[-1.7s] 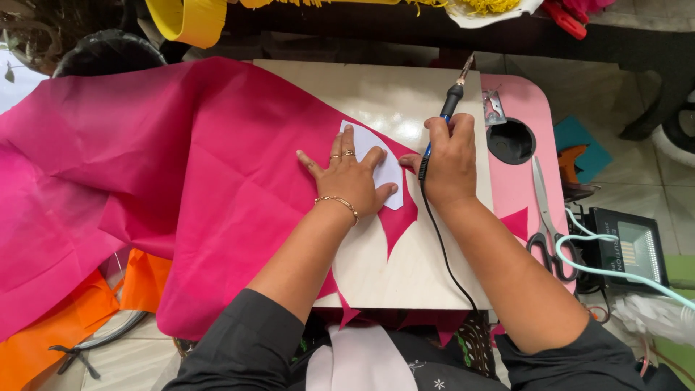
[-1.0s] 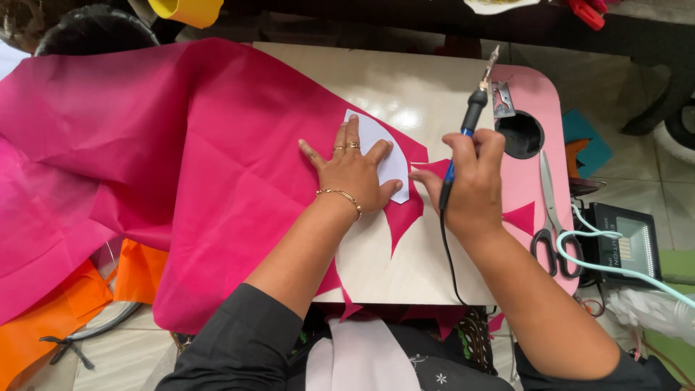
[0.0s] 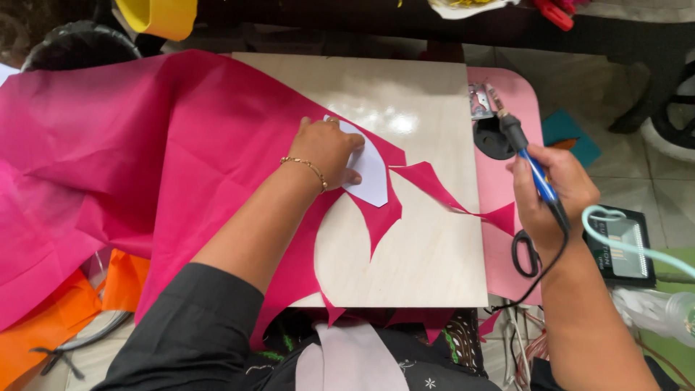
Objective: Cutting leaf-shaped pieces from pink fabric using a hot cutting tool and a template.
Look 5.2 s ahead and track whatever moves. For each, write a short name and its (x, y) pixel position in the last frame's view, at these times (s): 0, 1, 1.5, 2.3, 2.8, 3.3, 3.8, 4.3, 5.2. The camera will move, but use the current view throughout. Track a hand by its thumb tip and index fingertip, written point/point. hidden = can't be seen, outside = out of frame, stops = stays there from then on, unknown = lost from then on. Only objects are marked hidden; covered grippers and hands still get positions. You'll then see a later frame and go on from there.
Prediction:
blue and black soldering iron: (526, 155) (365, 222) (353, 217) (352, 216) (351, 217) (353, 218) (354, 220) (356, 220) (363, 222)
left hand: (359, 180)/(353, 154) (335, 155)/(344, 146) (336, 153)/(342, 148) (336, 150)/(342, 148) (335, 150)/(342, 147) (336, 154)/(343, 148) (336, 151)/(344, 148) (337, 156)/(344, 148) (330, 158)/(339, 152)
right hand: (526, 157)/(528, 150) (364, 231)/(367, 226) (349, 227)/(354, 221) (347, 226)/(353, 220) (348, 226)/(352, 220) (350, 228)/(354, 221) (351, 229)/(356, 222) (354, 228)/(358, 223) (366, 231)/(369, 224)

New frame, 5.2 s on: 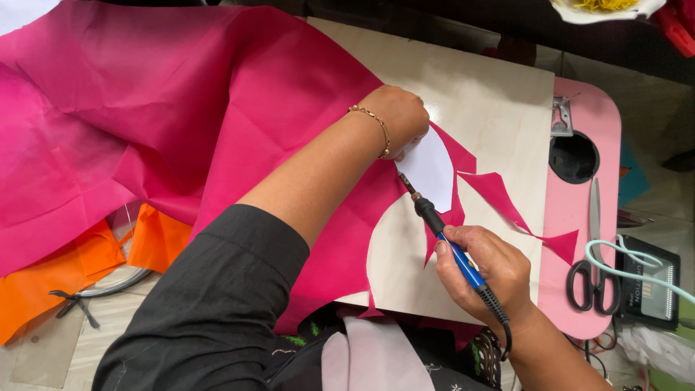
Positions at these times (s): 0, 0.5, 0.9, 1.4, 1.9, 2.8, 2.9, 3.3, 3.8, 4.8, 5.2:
blue and black soldering iron: (441, 234) (445, 235) (447, 236) (450, 237) (453, 239) (459, 242) (459, 242) (464, 242) (469, 242) (476, 244) (480, 245)
left hand: (391, 151)/(402, 147) (399, 160)/(397, 146) (398, 162)/(402, 146) (400, 166)/(401, 145) (400, 166)/(402, 145) (400, 169)/(406, 142) (400, 169)/(407, 141) (408, 174)/(411, 142) (405, 174)/(411, 141) (405, 179)/(419, 137) (404, 179)/(418, 137)
right hand: (443, 243)/(447, 237) (446, 246)/(452, 239) (450, 245)/(454, 238) (453, 248)/(456, 241) (457, 249)/(460, 242) (464, 252)/(465, 245) (464, 252)/(467, 243) (469, 252)/(470, 241) (474, 252)/(472, 245) (477, 252)/(477, 245) (482, 251)/(480, 246)

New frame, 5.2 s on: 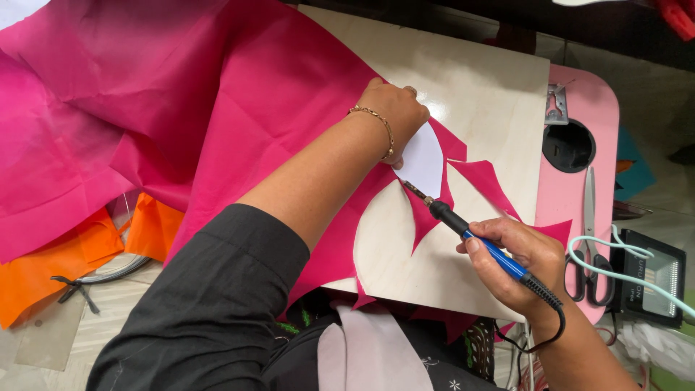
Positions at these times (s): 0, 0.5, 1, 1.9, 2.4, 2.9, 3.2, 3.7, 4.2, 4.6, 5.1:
blue and black soldering iron: (466, 231) (470, 232) (474, 234) (480, 233) (481, 234) (485, 234) (487, 236) (492, 237) (495, 239) (498, 241) (502, 244)
left hand: (395, 169)/(410, 126) (398, 171)/(413, 125) (399, 173)/(414, 125) (392, 168)/(409, 131) (398, 175)/(409, 132) (396, 172)/(410, 128) (395, 174)/(409, 128) (402, 176)/(413, 125) (401, 175)/(412, 127) (407, 180)/(416, 126) (419, 187)/(416, 126)
right hand: (467, 237)/(466, 233) (470, 239)/(469, 232) (476, 240)/(473, 234) (485, 243)/(485, 236) (488, 245)/(486, 237) (492, 246)/(490, 238) (493, 247)/(491, 239) (499, 249)/(496, 240) (502, 250)/(499, 243) (504, 251)/(501, 244) (508, 253)/(506, 246)

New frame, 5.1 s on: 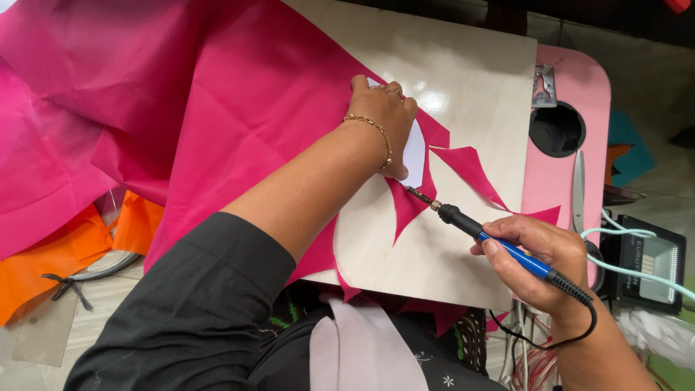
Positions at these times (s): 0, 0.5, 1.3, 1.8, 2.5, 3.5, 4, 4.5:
blue and black soldering iron: (481, 234) (485, 236) (490, 238) (492, 240) (496, 242) (545, 105) (484, 32) (433, 38)
left hand: (402, 177)/(399, 113) (404, 176)/(397, 113) (407, 178)/(400, 113) (410, 180)/(401, 111) (408, 179)/(401, 111) (452, 205)/(415, 148) (457, 197)/(412, 141) (452, 194)/(419, 146)
right hand: (487, 243)/(486, 236) (492, 246)/(492, 237) (499, 248)/(494, 241) (499, 249)/(496, 242) (502, 253)/(499, 245) (543, 107)/(545, 91) (477, 32)/(483, 22) (426, 36)/(435, 39)

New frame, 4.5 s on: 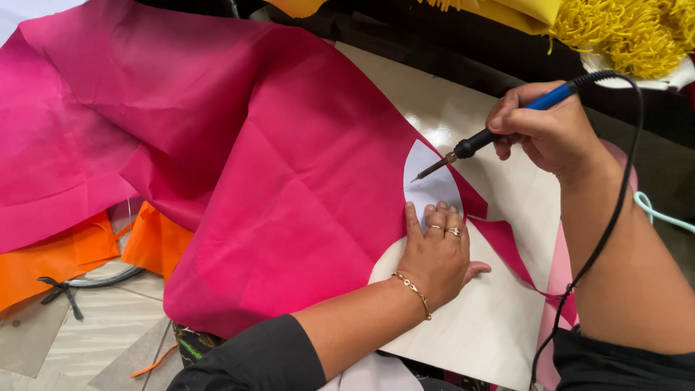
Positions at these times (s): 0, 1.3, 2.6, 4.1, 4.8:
blue and black soldering iron: (502, 128) (475, 120) (471, 113) (475, 107) (476, 105)
left hand: (489, 266)/(460, 213) (490, 270)/(459, 213) (494, 260)/(453, 212) (492, 253)/(442, 191) (495, 248)/(442, 190)
right hand: (496, 125)/(504, 129) (464, 122)/(469, 125) (459, 116)/(464, 118) (462, 109)/(466, 112) (463, 108)/(466, 112)

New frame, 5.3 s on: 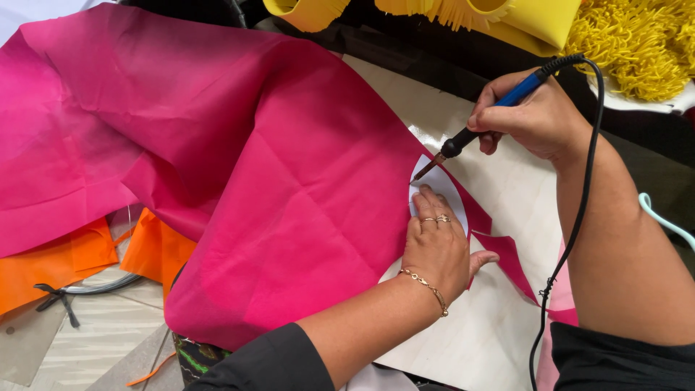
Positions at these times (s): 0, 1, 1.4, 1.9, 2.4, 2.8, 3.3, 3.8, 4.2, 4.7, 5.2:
blue and black soldering iron: (485, 119) (486, 116) (487, 115) (487, 113) (487, 113) (488, 111) (490, 110) (490, 110) (492, 107) stops
left hand: (496, 255)/(436, 194) (494, 250)/(434, 190) (495, 248)/(435, 189) (492, 247)/(434, 186) (492, 244)/(434, 186) (488, 242)/(435, 186) (486, 234)/(433, 193) (491, 235)/(434, 185) (488, 236)/(432, 183) (488, 232)/(430, 181) (486, 230)/(432, 178)
right hand: (469, 122)/(478, 127) (471, 119)/(478, 125) (472, 118)/(480, 123) (474, 117)/(480, 121) (474, 116)/(480, 119) (473, 114)/(480, 118) (476, 114)/(481, 117) (477, 112)/(480, 117) (478, 111)/(483, 115) stops

